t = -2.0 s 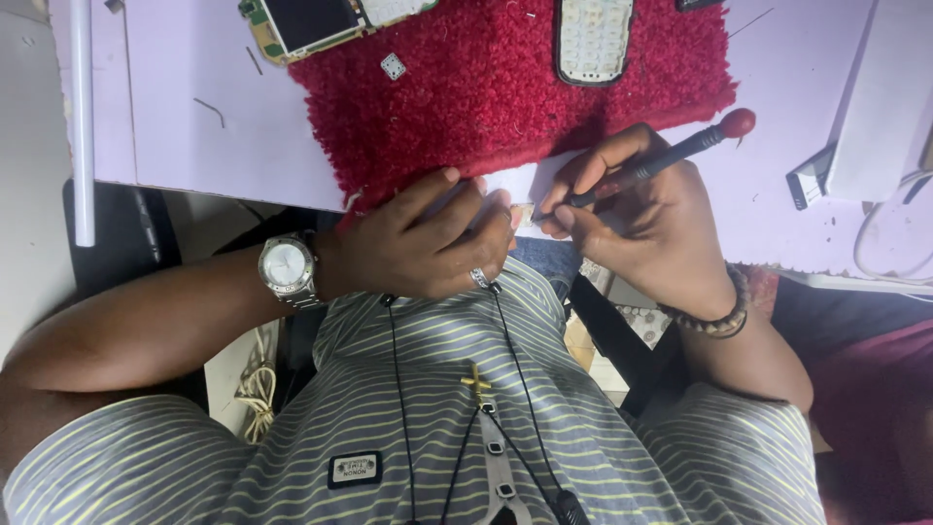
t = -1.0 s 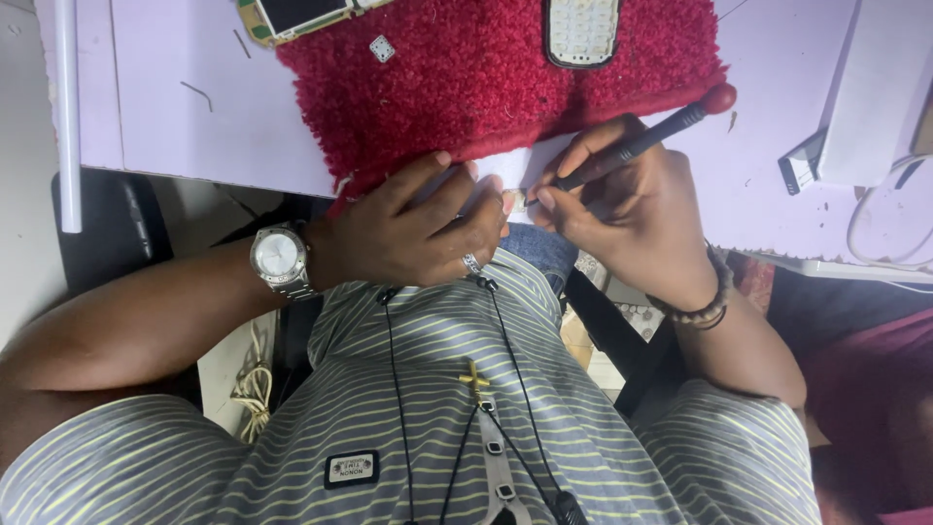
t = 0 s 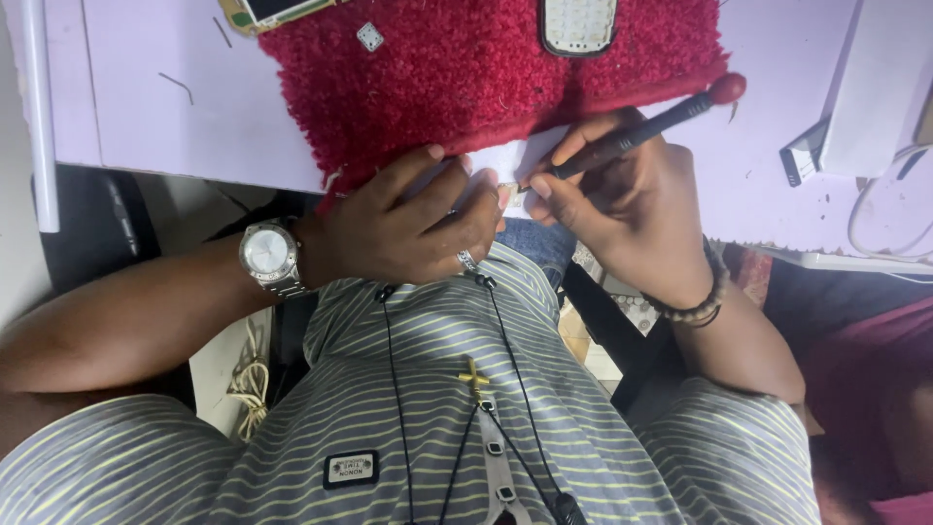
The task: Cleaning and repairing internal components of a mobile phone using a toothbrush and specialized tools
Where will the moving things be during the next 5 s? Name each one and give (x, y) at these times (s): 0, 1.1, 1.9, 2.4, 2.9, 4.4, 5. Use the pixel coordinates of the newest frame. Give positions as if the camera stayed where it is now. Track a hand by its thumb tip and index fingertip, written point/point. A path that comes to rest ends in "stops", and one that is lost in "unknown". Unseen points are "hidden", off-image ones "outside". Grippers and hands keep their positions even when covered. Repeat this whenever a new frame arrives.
black precision screwdriver with red cap: (633, 136) (638, 138) (607, 166) (658, 161) (630, 169) (588, 220) (602, 226)
left hand: (494, 224)/(492, 193) (496, 223)/(490, 192) (508, 224)/(507, 192) (502, 206)/(485, 199) (502, 213)/(487, 192) (496, 199)/(495, 161) (498, 231)/(507, 220)
right hand: (533, 184)/(546, 172) (532, 178)/(551, 167) (593, 204)/(561, 185) (573, 191)/(583, 163) (550, 192)/(560, 175) (524, 199)/(539, 170) (515, 210)/(540, 179)

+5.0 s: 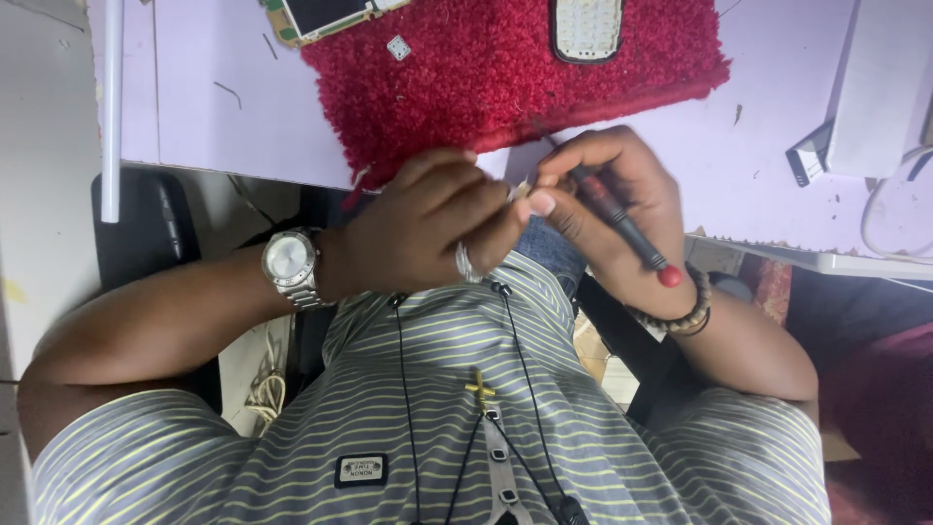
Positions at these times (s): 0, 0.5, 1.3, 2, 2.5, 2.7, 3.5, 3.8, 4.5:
black precision screwdriver with red cap: (612, 213) (634, 204) (624, 178) (620, 181) (621, 169) (621, 170) (626, 163) (620, 172) (621, 172)
small silver and gold plate: (520, 191) (507, 213) stops
left hand: (513, 225)/(522, 211) (499, 236)/(504, 225) (500, 231)/(496, 221) (498, 232)/(500, 222) (498, 227)/(500, 222) (495, 230)/(502, 221) (504, 223)/(488, 226) stops
right hand: (530, 201)/(553, 171) (623, 183)/(564, 158) (569, 185)/(576, 177) (555, 191)/(567, 181) (560, 179)/(571, 173) (559, 178)/(570, 172) (572, 164)/(578, 167) (558, 177)/(571, 174) (558, 176)/(571, 173)

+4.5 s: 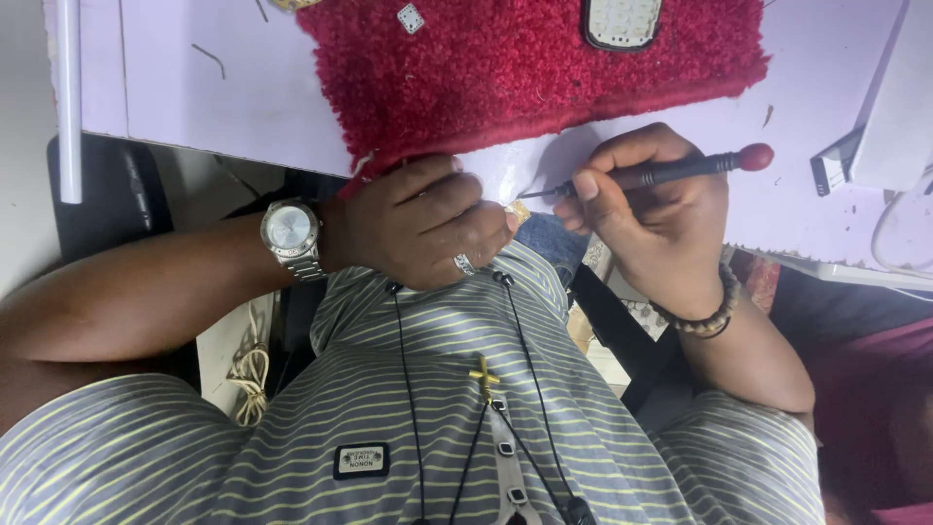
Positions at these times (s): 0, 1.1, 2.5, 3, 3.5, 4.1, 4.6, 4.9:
black precision screwdriver with red cap: (647, 175) (678, 165) (613, 176) (629, 163) (656, 167) (668, 151) (643, 161) (645, 162)
small silver and gold plate: (518, 213) (521, 211) (522, 195) (532, 190) (562, 168) (588, 139) stops
small white square component: (411, 19) (411, 19) (411, 19) (411, 19) (411, 19) (411, 19) (457, 96) (478, 132)
left hand: (514, 228)/(506, 223) (518, 219)/(507, 221) (509, 205)/(506, 179) (498, 205)/(511, 177) unknown
right hand: (578, 175)/(591, 172) (613, 165)/(618, 175) (537, 217)/(551, 184) (556, 196)/(583, 166) (582, 185)/(604, 169) (599, 160)/(609, 156) (589, 168)/(591, 158) (589, 168)/(593, 156)

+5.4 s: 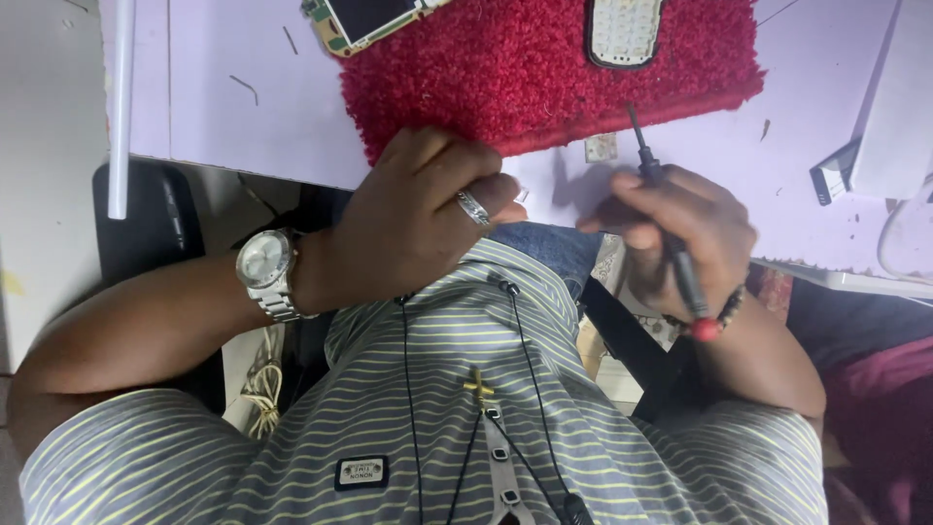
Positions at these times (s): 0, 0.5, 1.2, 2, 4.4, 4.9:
black precision screwdriver with red cap: (669, 226) (659, 204) (648, 192) (634, 191) outside outside
left hand: (524, 208)/(512, 184) (523, 205)/(494, 215) (498, 222)/(513, 194) (502, 215)/(497, 200) (490, 121)/(444, 108) (459, 446)/(528, 365)
right hand: (638, 240)/(617, 194) (608, 206)/(611, 188) (599, 207)/(602, 188) (581, 196)/(583, 204) unknown

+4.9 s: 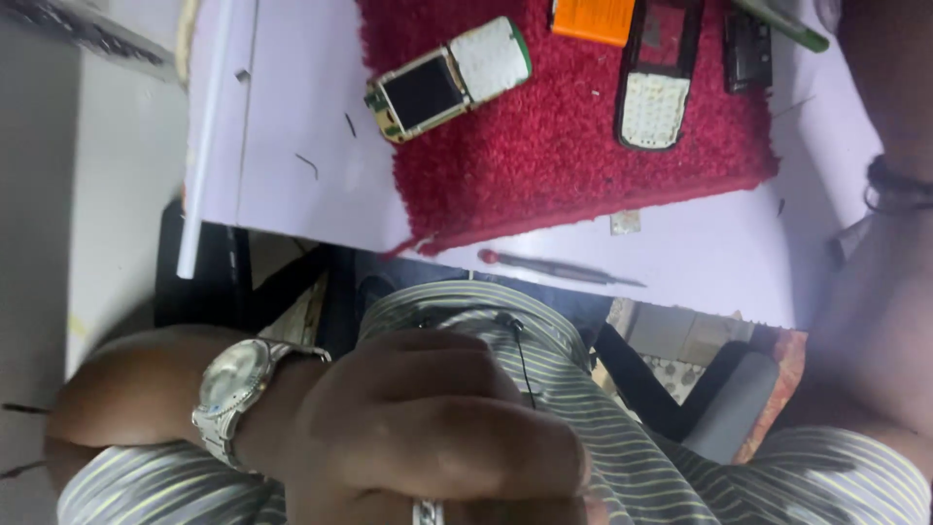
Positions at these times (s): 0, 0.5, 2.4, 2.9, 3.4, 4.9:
small white square component: hidden (573, 311) hidden hidden (531, 145) hidden
clear plastic bottle with white cap: hidden hidden hidden hidden outside (770, 9)
left hand: outside/(573, 466) (578, 324)/(560, 303) (518, 158)/(517, 151) (521, 160)/(529, 135) (524, 155)/(539, 138) (528, 161)/(525, 134)

